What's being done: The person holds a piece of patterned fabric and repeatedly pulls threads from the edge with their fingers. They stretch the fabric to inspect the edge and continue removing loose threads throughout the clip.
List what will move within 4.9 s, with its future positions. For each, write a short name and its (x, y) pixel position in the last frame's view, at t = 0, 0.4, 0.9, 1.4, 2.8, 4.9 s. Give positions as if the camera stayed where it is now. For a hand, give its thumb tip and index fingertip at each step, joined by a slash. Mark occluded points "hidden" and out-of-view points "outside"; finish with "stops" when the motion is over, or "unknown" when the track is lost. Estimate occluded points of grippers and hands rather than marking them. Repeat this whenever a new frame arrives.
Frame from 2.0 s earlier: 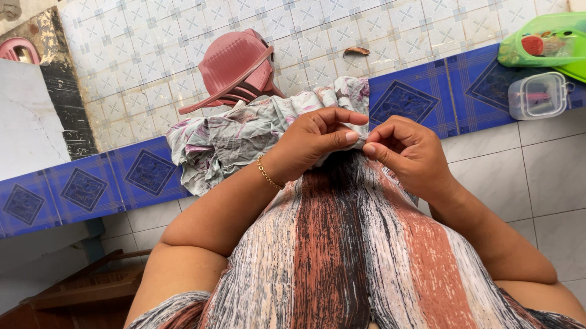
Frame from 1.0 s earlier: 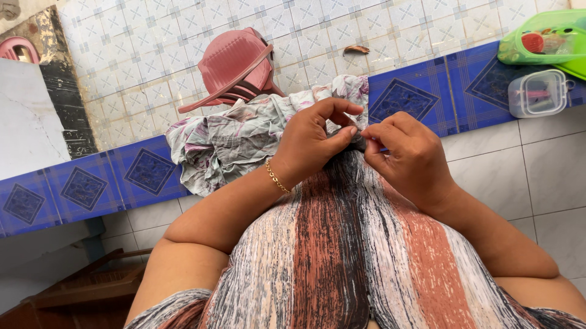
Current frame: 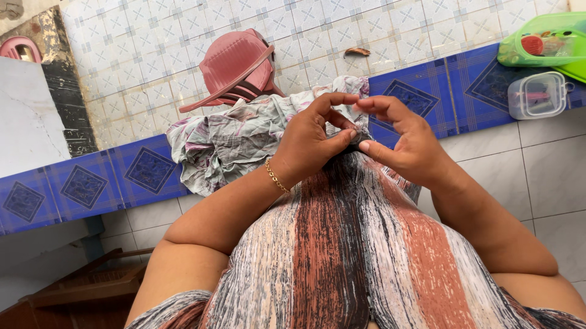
pale grey floral fabric: (260, 130) (259, 130) (257, 130) (258, 130) (266, 127) (282, 135)
left hand: (352, 135)/(354, 102) (352, 142)/(353, 112) (351, 146)/(347, 141) (351, 145)/(354, 146) (348, 127)/(350, 132) (299, 87)/(298, 88)
right hand: (361, 145)/(360, 107) (366, 143)/(366, 123) (372, 144)/(375, 125) (377, 147)/(385, 129) (363, 132)/(366, 127) outside

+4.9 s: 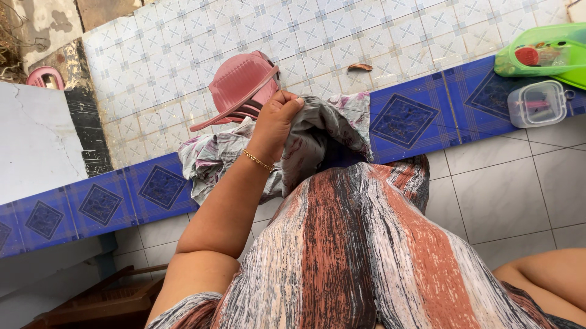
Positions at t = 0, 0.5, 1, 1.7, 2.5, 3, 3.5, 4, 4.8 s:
pale grey floral fabric: (286, 146) (267, 142) (256, 138) (252, 143) (251, 142) (251, 144) stops
left hand: (301, 100)/(299, 101) (331, 136)/(327, 136) (333, 147)/(327, 147) (330, 152)/(326, 136) (332, 145)/(332, 136) (327, 135)/(334, 134) (345, 146)/(344, 145) (344, 140)/(348, 145) (338, 130)/(343, 136)
right hand: outside/(581, 114) (402, 122)/(393, 117) (367, 143)/(367, 144) (390, 133)/(388, 137) (388, 136)/(388, 137) (392, 132)/(393, 133) (390, 140)/(389, 142) (385, 133)/(384, 136) (354, 145)/(354, 137)

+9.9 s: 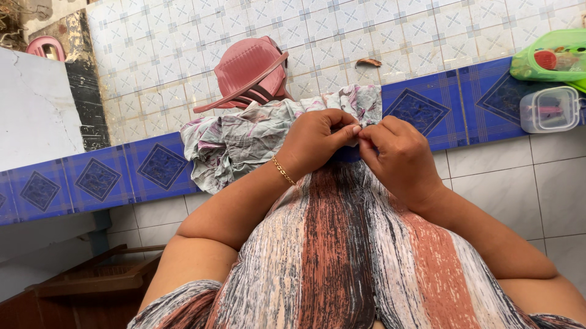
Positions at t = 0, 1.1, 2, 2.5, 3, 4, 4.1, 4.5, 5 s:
pale grey floral fabric: (267, 131) (268, 129) (267, 130) (267, 130) (280, 130) (276, 131) (276, 131) (276, 131) (269, 133)
left hand: (356, 129)/(355, 128) (349, 130)/(356, 114) (348, 129)/(353, 115) (348, 128)/(354, 116) (352, 121)/(350, 114) (357, 124)/(354, 117) (359, 125)/(356, 118) (361, 127)/(357, 119) (328, 110)/(323, 102)
right hand: (362, 141)/(366, 138) (366, 141)/(365, 136) (366, 140)/(364, 137) (364, 140)/(367, 133) (362, 136)/(364, 124) (362, 136)/(367, 130) (363, 136)/(369, 130) (370, 135)/(377, 132) (548, 103)/(540, 119)

